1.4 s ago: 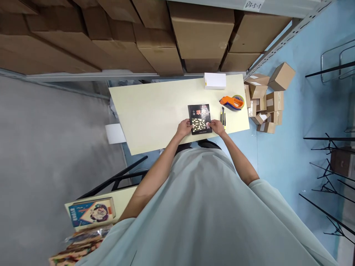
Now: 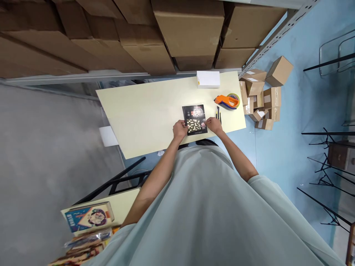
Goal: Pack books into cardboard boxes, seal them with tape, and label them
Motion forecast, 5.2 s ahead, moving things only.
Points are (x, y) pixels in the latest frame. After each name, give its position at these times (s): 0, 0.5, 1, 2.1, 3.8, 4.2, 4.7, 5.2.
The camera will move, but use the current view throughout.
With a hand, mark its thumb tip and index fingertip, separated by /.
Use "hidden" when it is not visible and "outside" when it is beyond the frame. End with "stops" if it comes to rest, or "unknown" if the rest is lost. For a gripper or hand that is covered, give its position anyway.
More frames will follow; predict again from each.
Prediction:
black book with red title: (195, 120) (195, 119) (190, 120) (172, 125) (148, 131) (146, 132) (166, 130) (202, 121)
white foam wrap sheet: (175, 124) (176, 124) (176, 120) (165, 125) (142, 131) (140, 132) (161, 129) (195, 120)
left hand: (187, 128)/(186, 124) (186, 128)/(186, 124) (186, 129)/(186, 120) (162, 131)/(163, 128) (137, 135)/(139, 132) (135, 136)/(138, 133) (156, 134)/(155, 130) (194, 126)/(191, 120)
right hand: (206, 123)/(205, 124) (206, 121)/(204, 124) (196, 121)/(197, 119) (179, 125)/(184, 123) (157, 130)/(161, 126) (149, 134)/(155, 132) (170, 132)/(177, 130) (207, 121)/(212, 122)

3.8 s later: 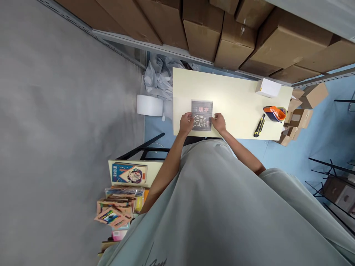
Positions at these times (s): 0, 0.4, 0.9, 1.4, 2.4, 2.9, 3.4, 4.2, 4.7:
black book with red title: (202, 116) (201, 117) (221, 121) (252, 123) (242, 122) (237, 121) (244, 121) (236, 118) (232, 118)
white foam wrap sheet: (197, 115) (196, 115) (216, 118) (246, 120) (238, 120) (233, 120) (240, 119) (234, 118) (231, 116)
left hand: (194, 117)/(193, 114) (192, 118)/(192, 115) (209, 121)/(207, 117) (241, 124)/(238, 118) (234, 120)/(232, 124) (227, 122)/(226, 122) (234, 125)/(233, 121) (232, 118)/(231, 118) unknown
right hand: (210, 118)/(213, 115) (203, 119)/(207, 118) (222, 123)/(227, 124) (254, 124)/(257, 126) (241, 125)/(241, 124) (240, 120)/(241, 121) (246, 122)/(248, 121) (244, 118)/(241, 119) (257, 125)/(261, 125)

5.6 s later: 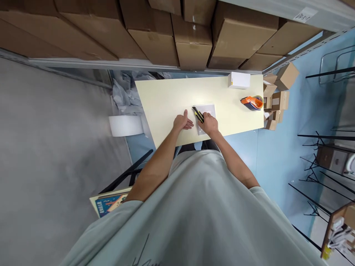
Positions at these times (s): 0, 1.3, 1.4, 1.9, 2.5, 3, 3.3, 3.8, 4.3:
yellow and black utility knife: (199, 115) (192, 113) (192, 115) (195, 125) (200, 142) (229, 120) (233, 111) (233, 110) (236, 115)
left hand: (188, 109)/(193, 122) (188, 105)/(193, 119) (188, 105)/(193, 119) (188, 105)/(191, 119) (188, 105)/(191, 118) (189, 123)/(185, 124) (181, 134)/(178, 129) (168, 128)/(167, 128) (149, 121)/(149, 119)
right hand: (200, 121)/(203, 117) (198, 117)/(196, 115) (198, 118)/(197, 117) (202, 128)/(200, 126) (208, 145)/(205, 143) (230, 125)/(232, 122) (233, 116)/(235, 113) (233, 116)/(234, 112) (211, 125)/(215, 120)

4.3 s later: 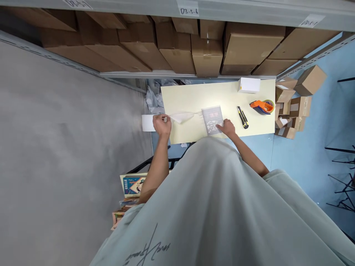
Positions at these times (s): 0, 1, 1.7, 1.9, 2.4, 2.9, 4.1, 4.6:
black book with red title: (214, 120) (217, 121) (222, 121) (222, 120) (224, 119) (215, 118) (196, 129) (196, 124)
white foam wrap sheet: (213, 120) (216, 121) (221, 121) (221, 120) (223, 118) (215, 118) (196, 129) (196, 124)
left hand: (166, 118)/(167, 117) (205, 119)/(210, 126) (211, 124)/(209, 124) (211, 123)/(208, 121) (214, 124)/(208, 120) (215, 124)/(211, 121) (188, 129)/(192, 126) (194, 124)/(195, 123)
right hand: (218, 125)/(223, 122) (219, 127)/(220, 122) (230, 126)/(225, 121) (230, 124)/(225, 121) (232, 119)/(225, 114) (225, 120)/(227, 113) (214, 115)/(216, 127) (210, 121)/(212, 113)

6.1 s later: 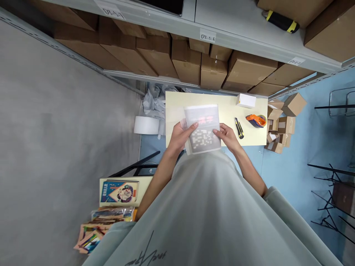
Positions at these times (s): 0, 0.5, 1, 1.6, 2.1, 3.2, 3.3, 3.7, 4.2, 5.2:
black book with red title: (203, 129) (202, 128) (196, 121) (200, 129) (184, 124) (173, 107) stops
white foam wrap sheet: (202, 129) (202, 128) (196, 121) (200, 129) (185, 124) (174, 107) stops
left hand: (197, 121)/(196, 120) (192, 127)/(196, 123) (196, 127)/(196, 124) (185, 126)/(183, 119) (175, 128)/(178, 126) (168, 114)/(168, 110) (166, 116)/(167, 112) (166, 135)/(166, 136) (168, 149)/(170, 151) outside
right hand: (215, 129)/(214, 127) (211, 128)/(210, 126) (191, 131)/(195, 124) (207, 124)/(203, 125) (200, 121)/(206, 116) (181, 111)/(183, 109) (182, 112)/(184, 110) (193, 126)/(196, 125) (184, 141)/(184, 139) outside

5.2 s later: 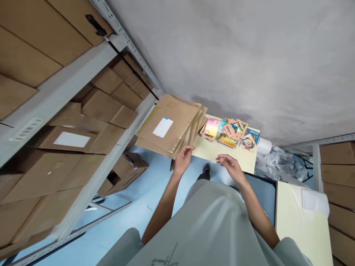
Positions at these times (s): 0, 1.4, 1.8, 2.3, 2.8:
brown cardboard box: (186, 129) (206, 128) (281, 185) (322, 242) (325, 251)
left hand: (192, 150)/(193, 150) (179, 130)/(179, 130) (272, 166)/(267, 165) (327, 231)/(318, 224) (343, 243)/(339, 239)
right hand: (220, 159)/(217, 158) (222, 142)/(223, 139) (300, 219)/(283, 215) outside outside

